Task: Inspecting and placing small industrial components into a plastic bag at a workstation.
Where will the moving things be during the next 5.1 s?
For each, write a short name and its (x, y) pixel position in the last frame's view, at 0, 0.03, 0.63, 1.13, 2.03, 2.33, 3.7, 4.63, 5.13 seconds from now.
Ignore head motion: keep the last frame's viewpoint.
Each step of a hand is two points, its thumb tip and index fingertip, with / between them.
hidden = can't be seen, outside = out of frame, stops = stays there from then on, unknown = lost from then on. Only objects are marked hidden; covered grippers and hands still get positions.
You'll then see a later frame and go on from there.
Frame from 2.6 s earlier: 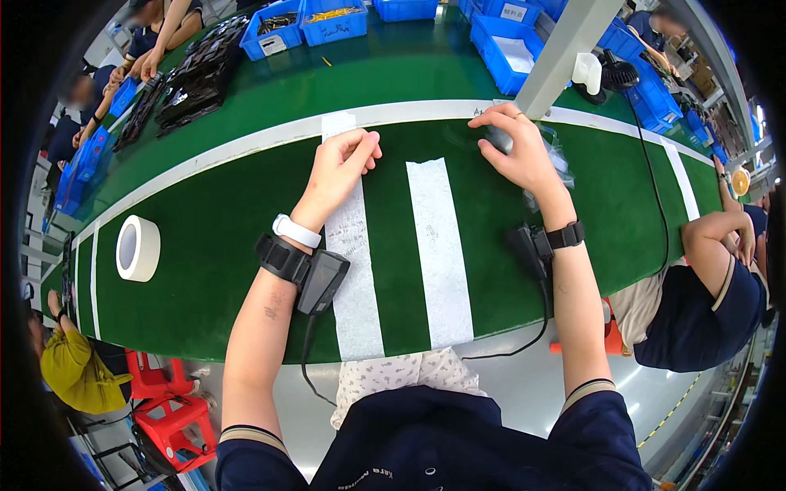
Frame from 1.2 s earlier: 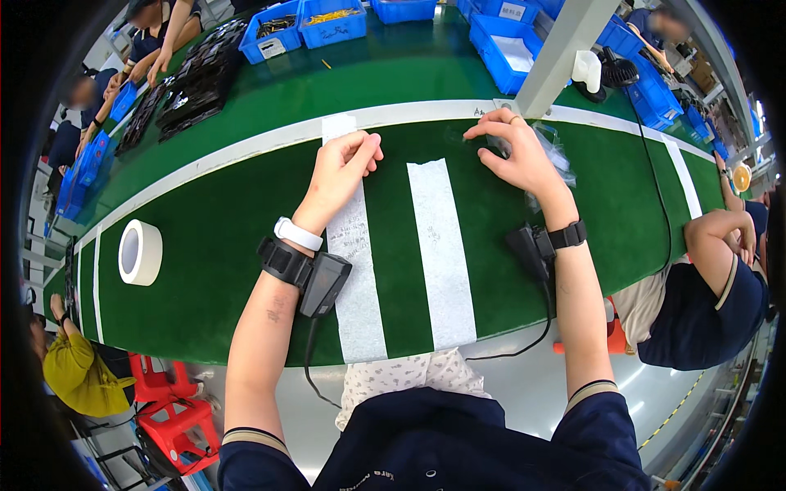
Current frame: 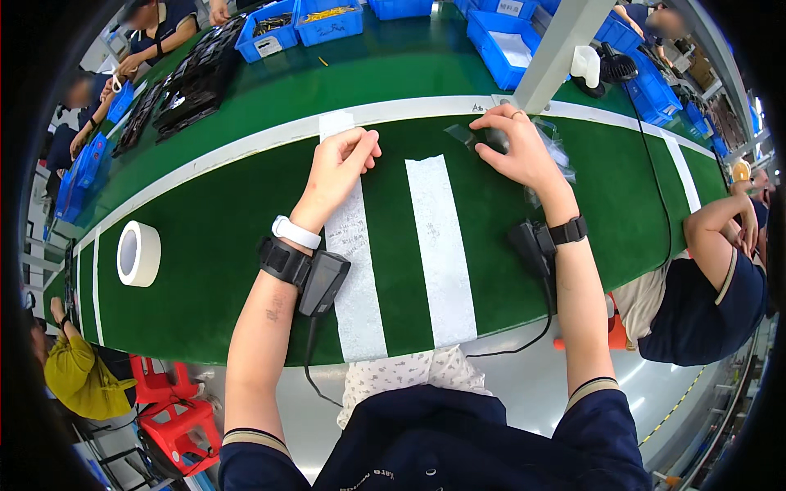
small clear plastic bag: (464, 136) (465, 136) (498, 131) (499, 132) (500, 130) (498, 131) stops
right hand: (483, 147)/(477, 129) (483, 147)/(478, 130) (505, 128)/(506, 122) (514, 126)/(515, 115) (511, 132)/(512, 115) (513, 121)/(513, 115) (513, 127)/(513, 122) (512, 120)/(513, 117) (516, 134)/(516, 127)

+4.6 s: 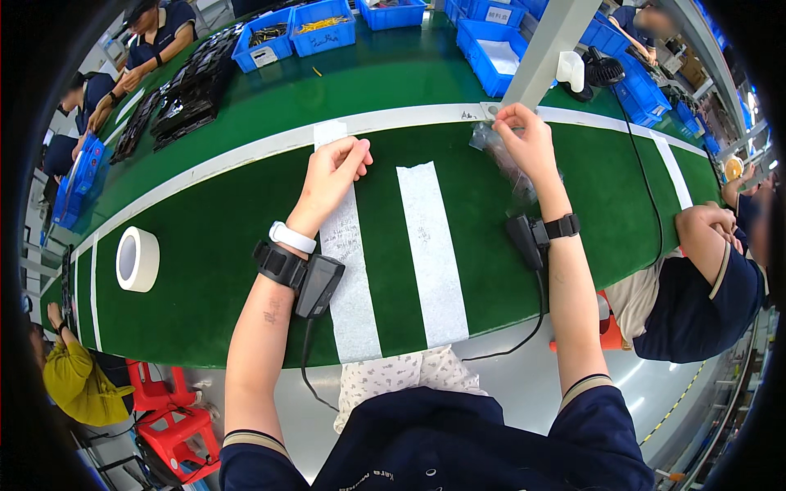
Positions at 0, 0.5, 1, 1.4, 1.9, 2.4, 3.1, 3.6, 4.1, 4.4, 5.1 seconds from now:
right hand: (499, 123)/(500, 120) (503, 136)/(504, 129) (501, 131)/(502, 124) (504, 134)/(504, 127) (504, 123)/(506, 116) (488, 144)/(486, 135) (507, 136)/(505, 121) (498, 144)/(505, 132) (496, 143)/(504, 135) (497, 141)/(503, 134) (510, 142)/(516, 135)

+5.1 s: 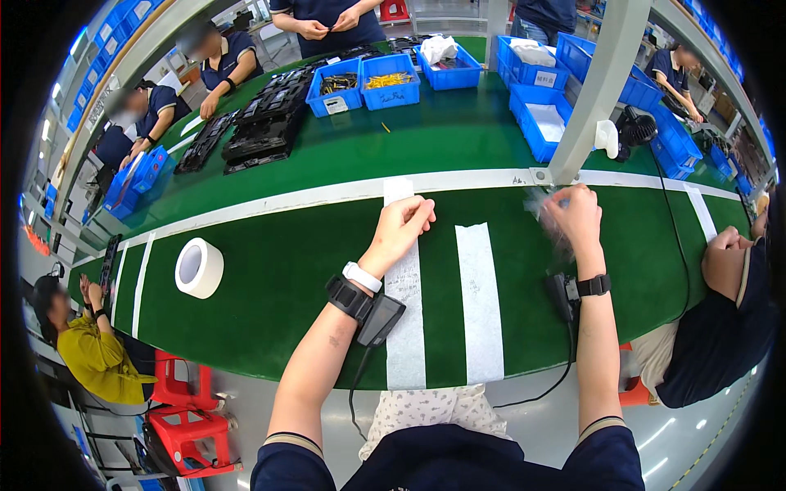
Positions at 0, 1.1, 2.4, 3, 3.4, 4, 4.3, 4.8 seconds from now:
right hand: (554, 203)/(560, 196) (549, 188)/(553, 183) (552, 189)/(549, 177) (546, 199)/(552, 179) (543, 201)/(549, 182) (556, 185)/(551, 179) (558, 179)/(553, 173) (553, 191)/(547, 180)

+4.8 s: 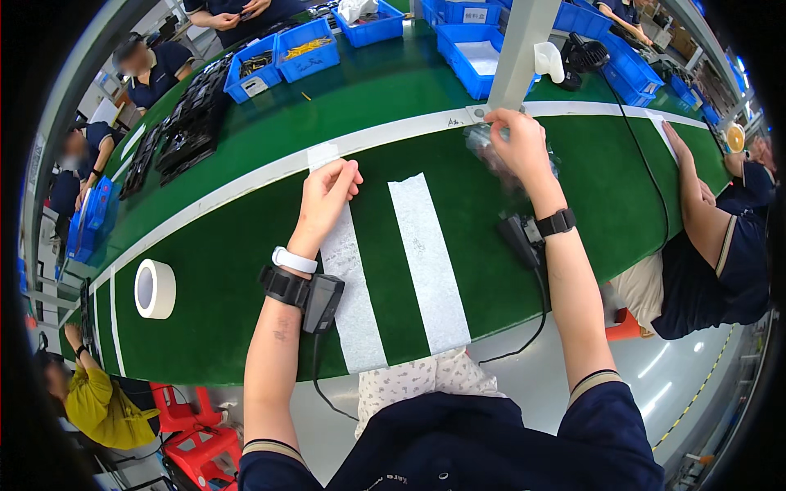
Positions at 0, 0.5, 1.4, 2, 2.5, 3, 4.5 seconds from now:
right hand: (496, 130)/(488, 119) (493, 126)/(486, 115) (494, 128)/(488, 111) (477, 141)/(480, 113) (488, 145)/(485, 113) stops

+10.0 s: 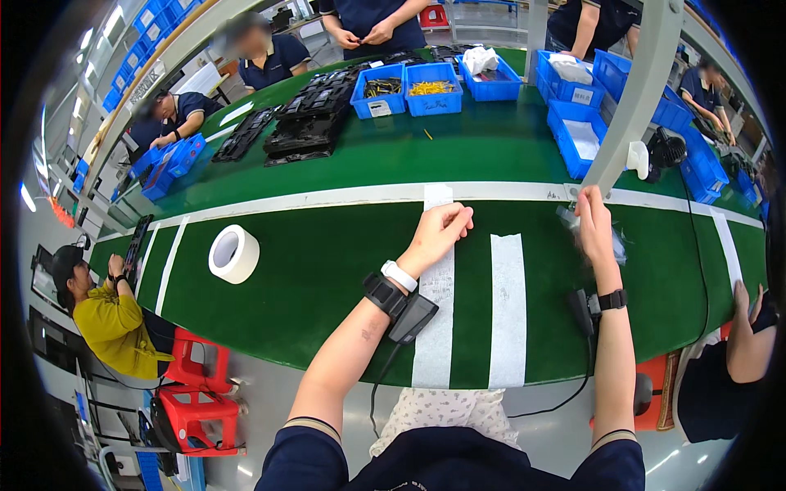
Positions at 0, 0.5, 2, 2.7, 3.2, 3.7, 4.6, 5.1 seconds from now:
right hand: (581, 196)/(581, 198) (583, 193)/(581, 196) (565, 210)/(577, 204) (569, 209)/(576, 199) (570, 207)/(575, 189) (568, 207)/(572, 188) stops

